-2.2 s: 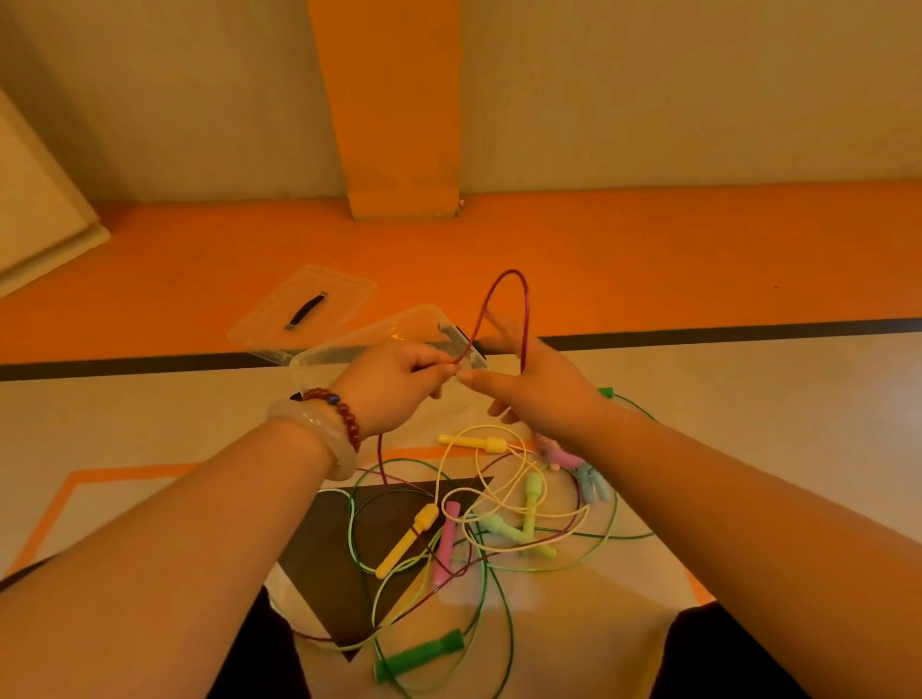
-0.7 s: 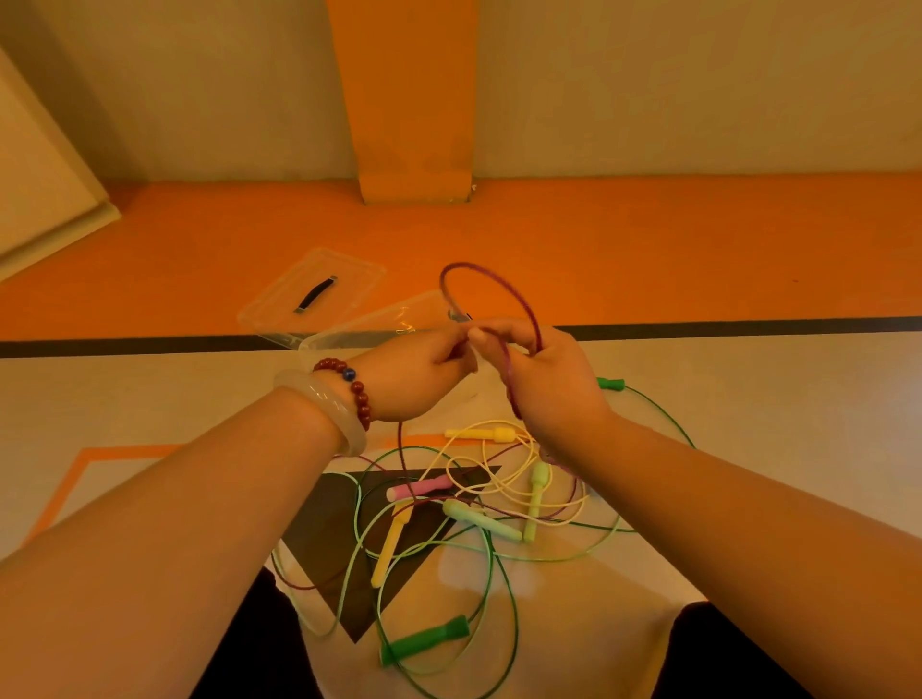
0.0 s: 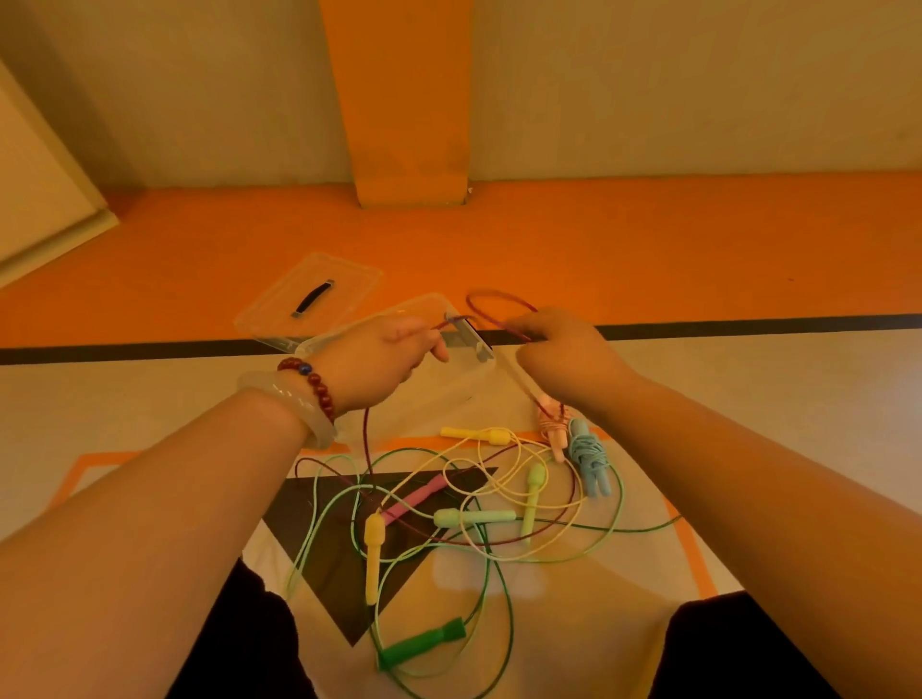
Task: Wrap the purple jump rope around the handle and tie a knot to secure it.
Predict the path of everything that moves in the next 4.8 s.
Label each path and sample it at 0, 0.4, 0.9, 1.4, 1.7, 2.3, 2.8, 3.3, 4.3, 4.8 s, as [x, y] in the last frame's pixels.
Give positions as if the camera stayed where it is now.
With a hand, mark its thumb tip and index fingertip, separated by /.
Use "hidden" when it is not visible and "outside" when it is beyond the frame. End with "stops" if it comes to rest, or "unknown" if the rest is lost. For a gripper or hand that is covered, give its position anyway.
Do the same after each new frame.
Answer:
purple jump rope with pink handles: [483, 339] [473, 379] [509, 330] [500, 352] [530, 370] [512, 378] [479, 381] [523, 371] [488, 345] [511, 408]
left hand: [436, 326]/[449, 360] [453, 341]/[447, 375] [409, 294]/[416, 325] [412, 375]/[399, 402] [402, 324]/[396, 361] [397, 392]/[385, 423] [456, 329]/[447, 368] [425, 405]/[409, 433] [404, 393]/[407, 417] [382, 263]/[394, 287]
right hand: [522, 346]/[501, 323] [456, 334]/[460, 368] [509, 344]/[550, 265] [525, 264]/[506, 300] [518, 331]/[525, 322] [516, 263]/[497, 278] [442, 379]/[433, 324] [508, 270]/[498, 300] [503, 278]/[493, 284] [500, 353]/[501, 266]

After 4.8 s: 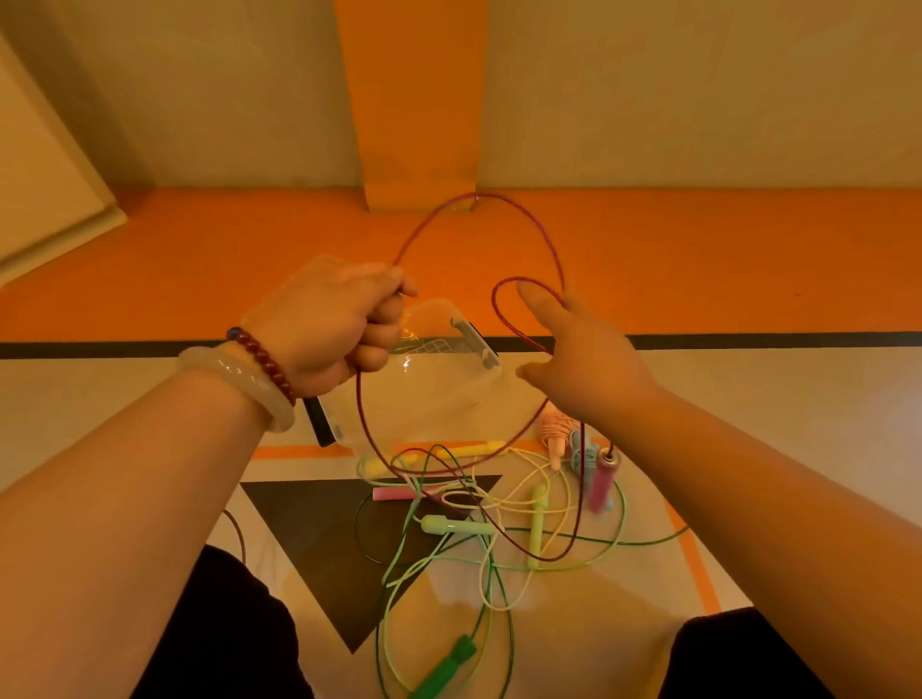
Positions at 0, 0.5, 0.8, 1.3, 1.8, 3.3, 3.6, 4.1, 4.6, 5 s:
purple jump rope with pink handles: [526, 418] [497, 409] [518, 416] [499, 421] [507, 413] [539, 419] [521, 417] [483, 473] [467, 490] [462, 456]
left hand: [401, 270]/[414, 294] [426, 365]/[435, 373] [407, 335]/[400, 367] [455, 343]/[446, 373] [437, 278]/[432, 317] [387, 282]/[407, 319] [393, 341]/[407, 361] [504, 393]/[503, 369] [503, 387]/[523, 413] [422, 307]/[451, 310]
right hand: [515, 363]/[518, 275] [487, 311]/[485, 340] [533, 303]/[525, 322] [484, 310]/[470, 320] [512, 329]/[557, 261] [519, 291]/[542, 247] [538, 302]/[520, 337] [524, 282]/[494, 288] [528, 276]/[515, 281] [432, 387]/[442, 331]

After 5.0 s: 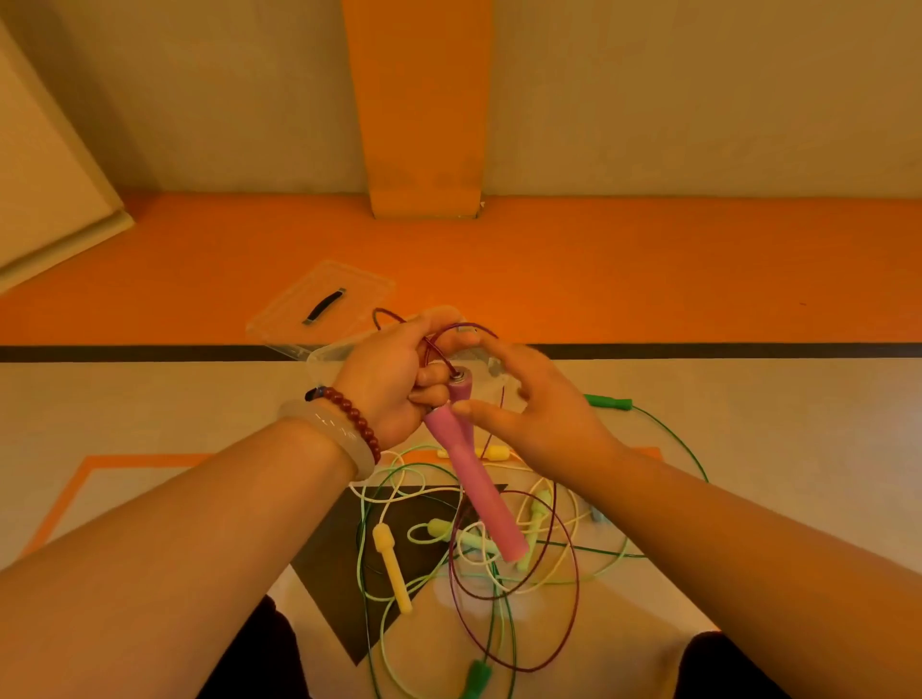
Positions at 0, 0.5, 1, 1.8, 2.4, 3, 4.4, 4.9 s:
purple jump rope with pink handles: [475, 468] [478, 436] [481, 434] [517, 436] [485, 425] [463, 426] [433, 361] [392, 356]
left hand: [435, 317]/[464, 319] [421, 294]/[458, 296] [454, 301]/[473, 324] [546, 360]/[557, 373] [517, 361]/[533, 355] [511, 378]/[529, 358] [419, 290]/[426, 286] [397, 292]/[394, 284]
right hand: [446, 398]/[458, 342] [456, 378]/[438, 402] [444, 411]/[443, 395] [481, 408]/[461, 400] [576, 317]/[573, 281] [542, 340]/[525, 355] [462, 429]/[426, 449] [478, 386]/[464, 435]

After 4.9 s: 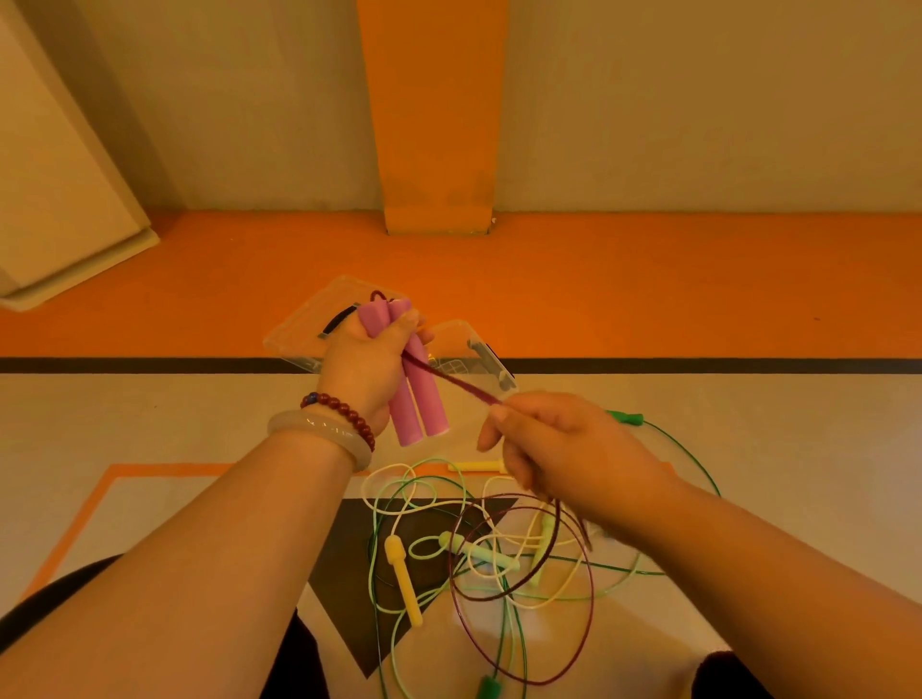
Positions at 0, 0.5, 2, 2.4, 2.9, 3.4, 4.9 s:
purple jump rope with pink handles: [408, 372] [443, 400] [475, 426] [475, 447] [471, 455] [471, 449] [503, 402]
left hand: [412, 311]/[410, 303] [465, 335]/[472, 333] [505, 359]/[519, 358] [518, 388]/[539, 388] [531, 395]/[528, 392] [494, 340]/[527, 359] [530, 355]/[536, 373]
right hand: [490, 401]/[476, 449] [568, 362]/[552, 366] [516, 400]/[531, 406] [515, 422]/[508, 362] [520, 430]/[503, 362] [510, 423]/[507, 361] [536, 374]/[520, 325]

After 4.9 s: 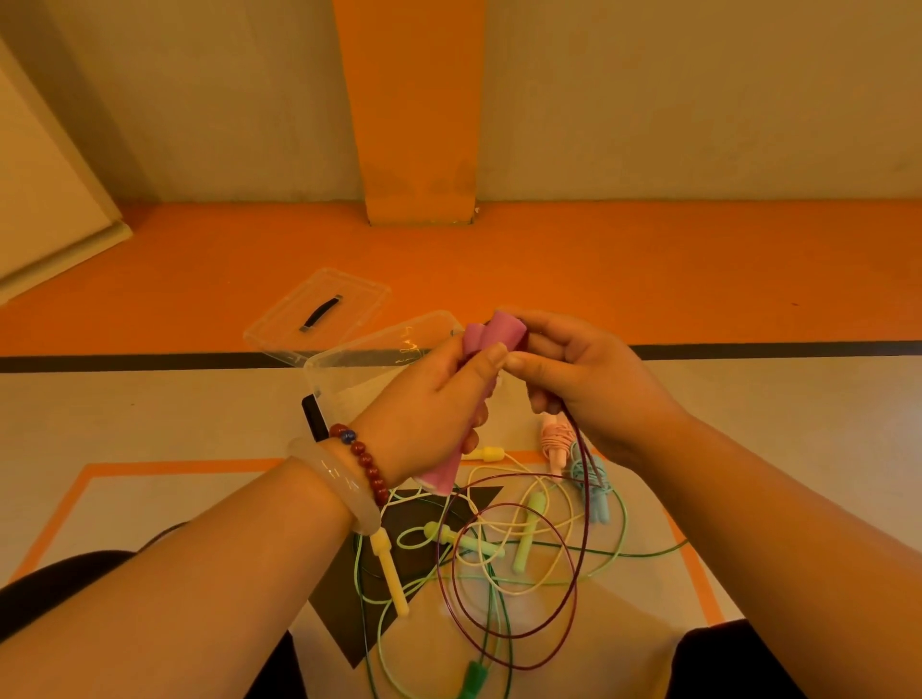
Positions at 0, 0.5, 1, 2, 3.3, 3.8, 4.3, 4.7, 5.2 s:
purple jump rope with pink handles: [475, 389] [480, 403] [481, 390] [476, 376] [470, 402] [482, 383] [500, 364] [488, 371] [493, 382]
left hand: [502, 341]/[508, 359] [499, 313]/[531, 364] [494, 327]/[521, 345] [481, 306]/[509, 323] [480, 282]/[508, 322] [470, 306]/[452, 377] [525, 352]/[534, 323] [522, 379]/[510, 351] [527, 400]/[533, 363]
right hand: [506, 360]/[491, 310] [512, 355]/[495, 301] [507, 347]/[503, 294] [520, 335]/[505, 303] [508, 344]/[483, 331] [507, 343]/[491, 336] [510, 328]/[495, 327] [516, 334]/[496, 346] [512, 346]/[506, 284]

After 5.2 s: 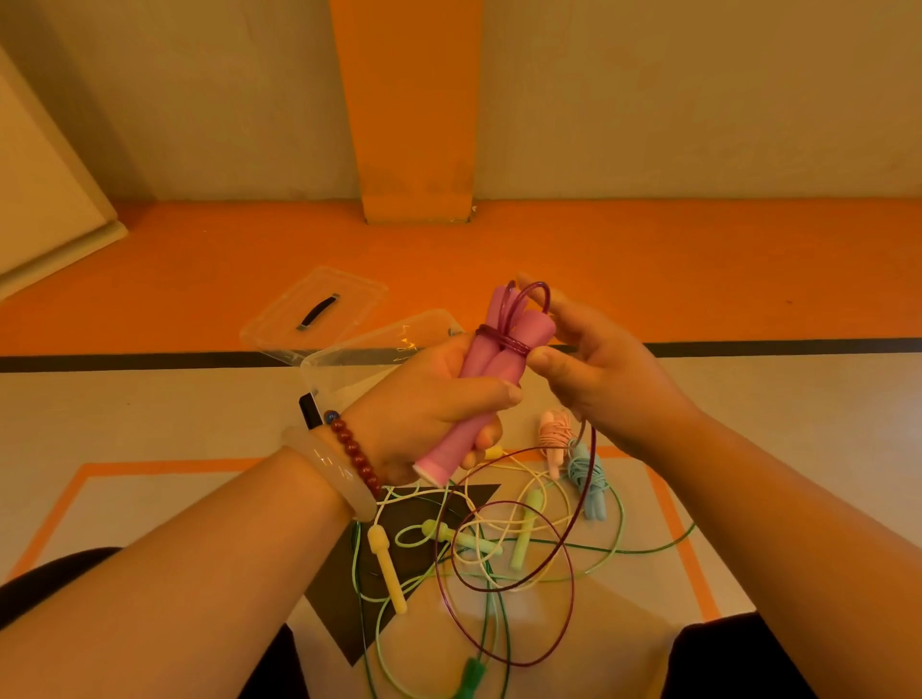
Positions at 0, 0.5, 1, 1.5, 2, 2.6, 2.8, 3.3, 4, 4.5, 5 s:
purple jump rope with pink handles: [490, 379] [475, 393] [489, 388] [502, 353] [499, 373] [505, 387] [506, 381] [501, 364] [495, 372] [498, 374] [505, 365]
left hand: [524, 396]/[530, 360] [516, 432]/[546, 390] [515, 386]/[529, 383] [510, 349]/[524, 363] [501, 328]/[541, 350] [506, 327]/[558, 394] [507, 329]/[524, 342] [511, 390]/[517, 336] [502, 384]/[531, 380] [495, 352]/[519, 357] [492, 339]/[512, 347]
right hand: [509, 342]/[503, 281] [511, 343]/[496, 298] [508, 340]/[499, 304] [506, 322]/[495, 306] [529, 334]/[504, 321] [542, 339]/[507, 278] [518, 339]/[507, 283] [512, 334]/[500, 276] [523, 331]/[514, 295] [511, 336]/[512, 314] [522, 328]/[508, 319]

